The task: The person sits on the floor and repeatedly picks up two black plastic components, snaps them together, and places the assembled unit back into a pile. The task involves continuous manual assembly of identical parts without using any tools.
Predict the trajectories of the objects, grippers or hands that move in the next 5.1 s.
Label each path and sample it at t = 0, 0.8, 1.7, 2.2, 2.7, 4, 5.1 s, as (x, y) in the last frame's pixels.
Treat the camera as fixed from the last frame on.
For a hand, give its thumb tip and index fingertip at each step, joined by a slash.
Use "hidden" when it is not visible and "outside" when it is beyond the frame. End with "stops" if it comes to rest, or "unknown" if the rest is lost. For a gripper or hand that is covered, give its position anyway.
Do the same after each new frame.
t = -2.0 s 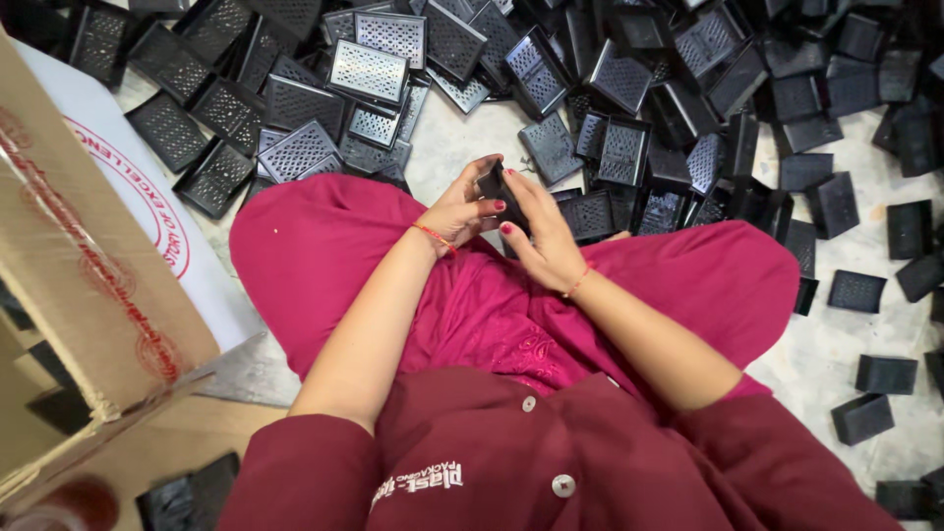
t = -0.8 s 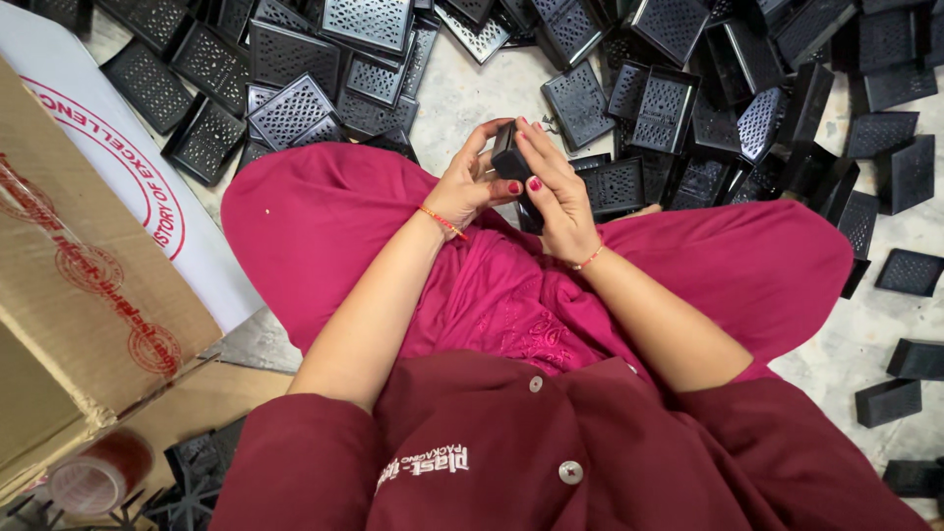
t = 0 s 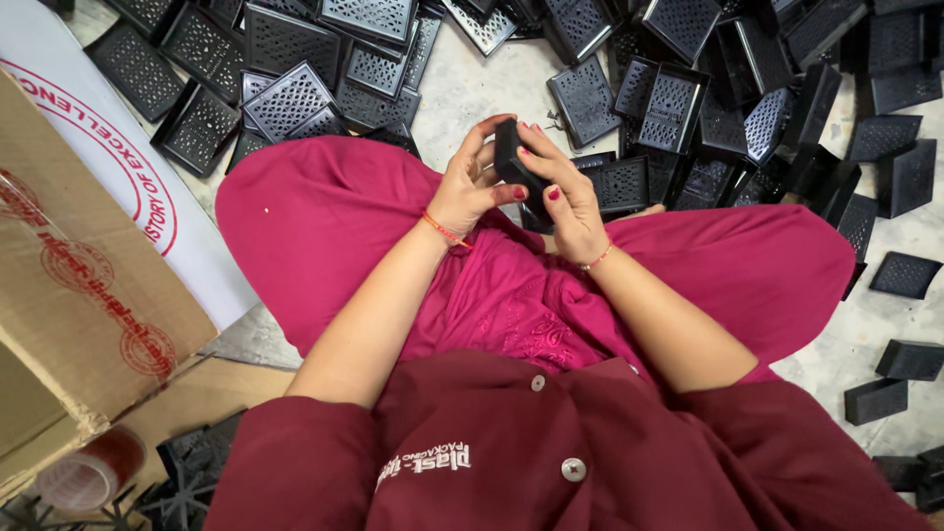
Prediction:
black plastic case: (516, 162) (497, 138) (490, 127) (346, 123) hidden hidden hidden
black perforated plastic half: (583, 100) (583, 100) (583, 100) (583, 100) (576, 72) (507, 148) (510, 160)
black perforated plastic half: hidden hidden hidden hidden hidden (560, 66) (517, 139)
left hand: (522, 194)/(510, 118) (485, 131)/(486, 86) (459, 112)/(480, 95) (282, 149)/(267, 116) unknown
right hand: (542, 192)/(519, 155) (514, 185)/(525, 143) (521, 161)/(530, 129) (525, 120)/(536, 89) (544, 95)/(586, 35) (567, 84)/(607, 59) (531, 178)/(520, 138)

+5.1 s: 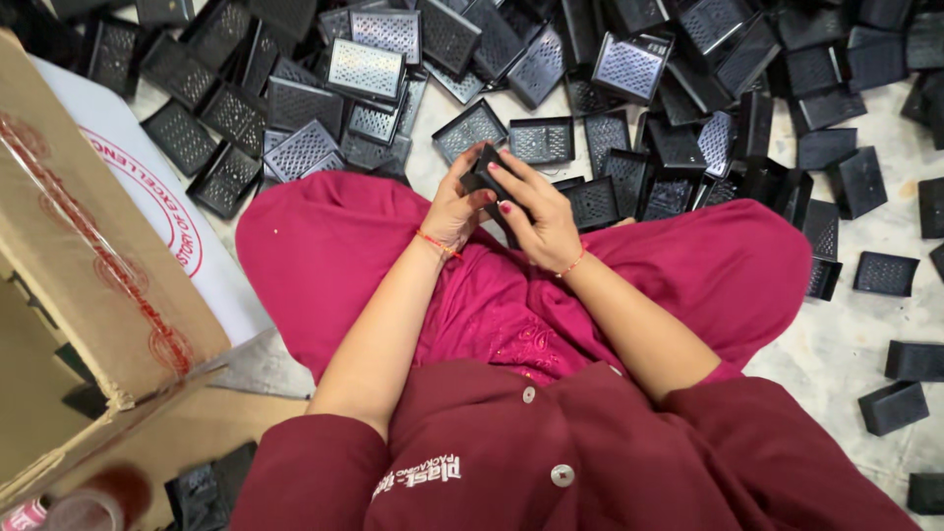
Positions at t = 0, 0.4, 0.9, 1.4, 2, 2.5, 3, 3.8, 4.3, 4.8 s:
black perforated plastic half: (481, 180) (475, 170) (480, 168) (478, 172) (473, 170) (481, 189) outside hidden hidden hidden
black perforated plastic half: (494, 174) (492, 172) (493, 176) (489, 172) (476, 161) (470, 173) hidden hidden hidden hidden
black perforated plastic half: (541, 140) (541, 140) (541, 140) (541, 140) (541, 140) (541, 140) (536, 130) (444, 171) (456, 155) (469, 149)
left hand: (491, 194)/(485, 145) (499, 200)/(492, 143) (493, 200)/(487, 148) (493, 197)/(485, 144) (441, 154)/(454, 126) (450, 148)/(450, 153) outside (423, 137)/(445, 132) (415, 117)/(461, 112) (454, 134)/(450, 108)
right hand: (507, 204)/(494, 169) (513, 204)/(498, 171) (503, 200)/(491, 162) (508, 202)/(490, 174) (501, 199)/(502, 162) (495, 185)/(495, 175) (511, 146)/(521, 124) (473, 219)/(468, 211) (444, 85)/(425, 8) (490, 98)/(473, 49)

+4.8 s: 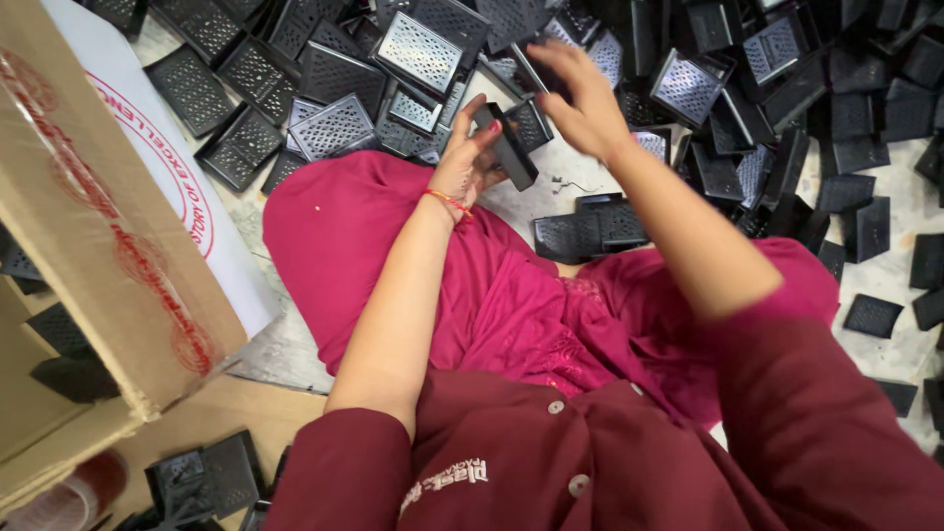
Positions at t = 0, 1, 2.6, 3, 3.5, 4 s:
black perforated plastic half: (506, 146) (518, 181) hidden hidden hidden hidden
black perforated plastic half: (540, 74) (529, 175) hidden hidden hidden hidden
black perforated plastic half: (527, 125) (527, 125) (498, 139) (474, 147) (486, 154) (509, 170)
black perforated plastic half: hidden hidden hidden hidden (533, 59) (531, 137)
left hand: (493, 129)/(488, 99) (513, 179)/(514, 124) (26, 254)/outside (514, 148)/(459, 100) (458, 113)/(497, 125) (494, 129)/(511, 110)
right hand: (540, 98)/(530, 44) (516, 235)/(550, 141) (535, 161)/(529, 152) (509, 187)/(508, 188) (510, 95)/(521, 29) (539, 160)/(529, 109)

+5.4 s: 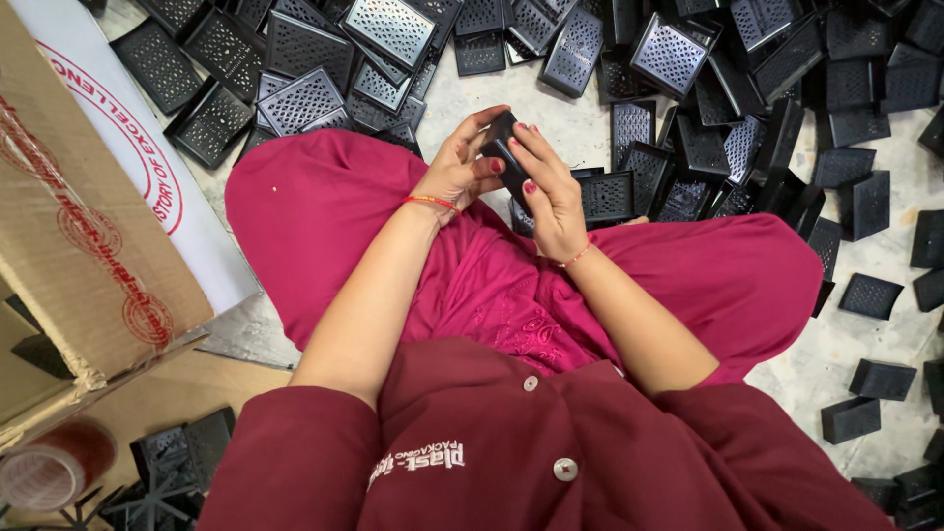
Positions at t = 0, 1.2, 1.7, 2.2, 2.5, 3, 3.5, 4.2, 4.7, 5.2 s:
black perforated plastic half: (503, 153) (485, 139) (439, 149) hidden hidden hidden hidden hidden hidden hidden
black perforated plastic half: (512, 148) (490, 129) (440, 138) hidden hidden hidden hidden hidden hidden hidden
black perforated plastic half: (572, 53) (572, 53) (572, 53) (572, 53) (572, 50) (565, 47) (502, 88) (452, 114) (466, 107) (487, 139)
black perforated plastic half: hidden hidden hidden hidden hidden hidden hidden outside (487, 52) (507, 119)
left hand: (504, 165)/(506, 110) (444, 112)/(473, 85) (422, 129)/(408, 127) (28, 189)/outside (415, 131)/(414, 109) (481, 127)/(491, 120) (472, 101)/(483, 87) (429, 63)/(414, 56) (469, 81)/(443, 67) (500, 118)/(493, 80)
right hand: (529, 181)/(512, 144) (521, 166)/(530, 131) (488, 185)/(484, 167) (487, 176)/(485, 163) (545, 77)/(574, 43) (517, 85)/(557, 12) (549, 87)/(527, 60) (451, 32)/outside (497, 91)/(499, 2) (508, 151)/(510, 71)

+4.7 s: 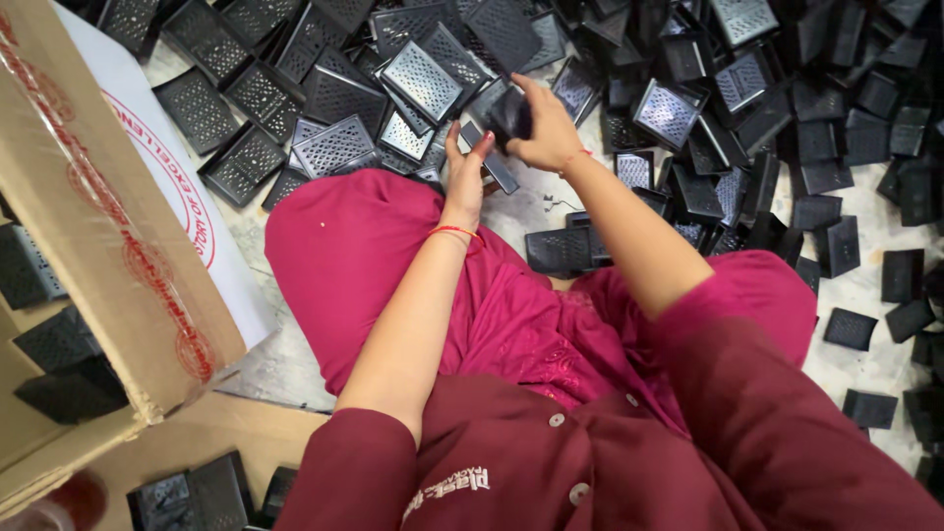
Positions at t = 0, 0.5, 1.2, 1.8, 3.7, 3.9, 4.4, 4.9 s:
black perforated plastic half: (488, 158) (507, 185) (525, 198) (513, 184) hidden hidden hidden hidden
black perforated plastic half: (501, 109) (524, 169) (529, 178) (516, 178) hidden hidden hidden hidden
black perforated plastic half: hidden (501, 122) (501, 122) (501, 122) (501, 122) (501, 122) (492, 144) (510, 175)
left hand: (487, 134)/(459, 120) (517, 168)/(507, 134) (517, 186)/(509, 138) (518, 204)/(509, 148) unknown
right hand: (509, 143)/(514, 67) (524, 198)/(527, 128) (546, 194)/(535, 161) (536, 215)/(523, 178) (505, 199)/(504, 188) (478, 173)/(487, 132) (482, 169)/(490, 109) (640, 72)/(634, 72)

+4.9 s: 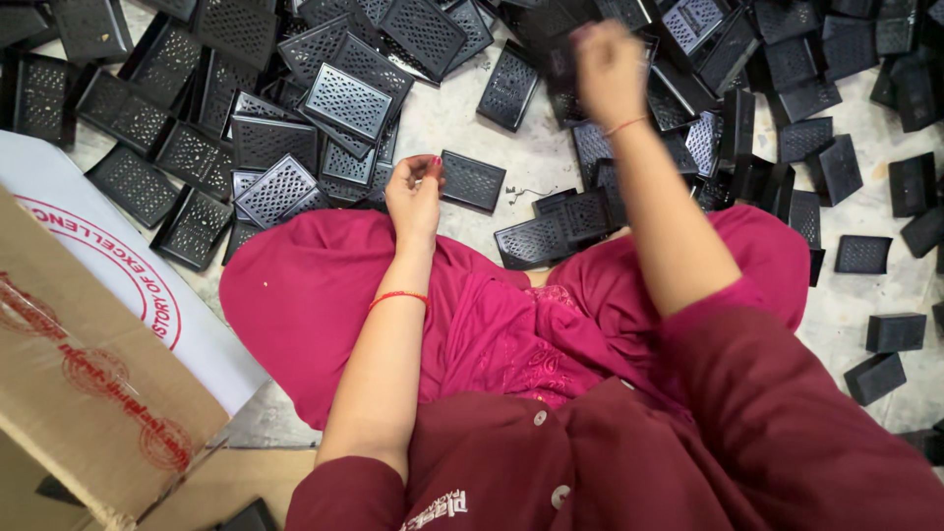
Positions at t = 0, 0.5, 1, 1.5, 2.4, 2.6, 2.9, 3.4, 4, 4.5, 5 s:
black plastic case: hidden hidden (504, 195) (468, 168) (56, 278) hidden hidden hidden hidden hidden hidden
black perforated plastic half: hidden (535, 82) (522, 152) (565, 129) (520, 157) (484, 189) (520, 159) (612, 99) (494, 178) (494, 197) (489, 196)
black perforated plastic half: hidden hidden hidden (504, 191) (504, 191) (504, 191) (504, 191) (522, 162) (484, 196) (486, 210) (478, 200)
left hand: (439, 154)/(436, 154) (482, 213)/(458, 173) (497, 219)/(489, 145) (481, 192)/(479, 155) (133, 321)/(114, 295) unknown
right hand: (577, 29)/(572, 30) (534, 63)/(550, 50) (527, 148)/(521, 158) (571, 130)/(569, 122) (527, 164)/(523, 140) (499, 180)/(491, 173) (540, 155)/(534, 146) (666, 95)/(627, 67) (501, 197)/(483, 153) (509, 215)/(488, 185) (507, 219)/(487, 186)

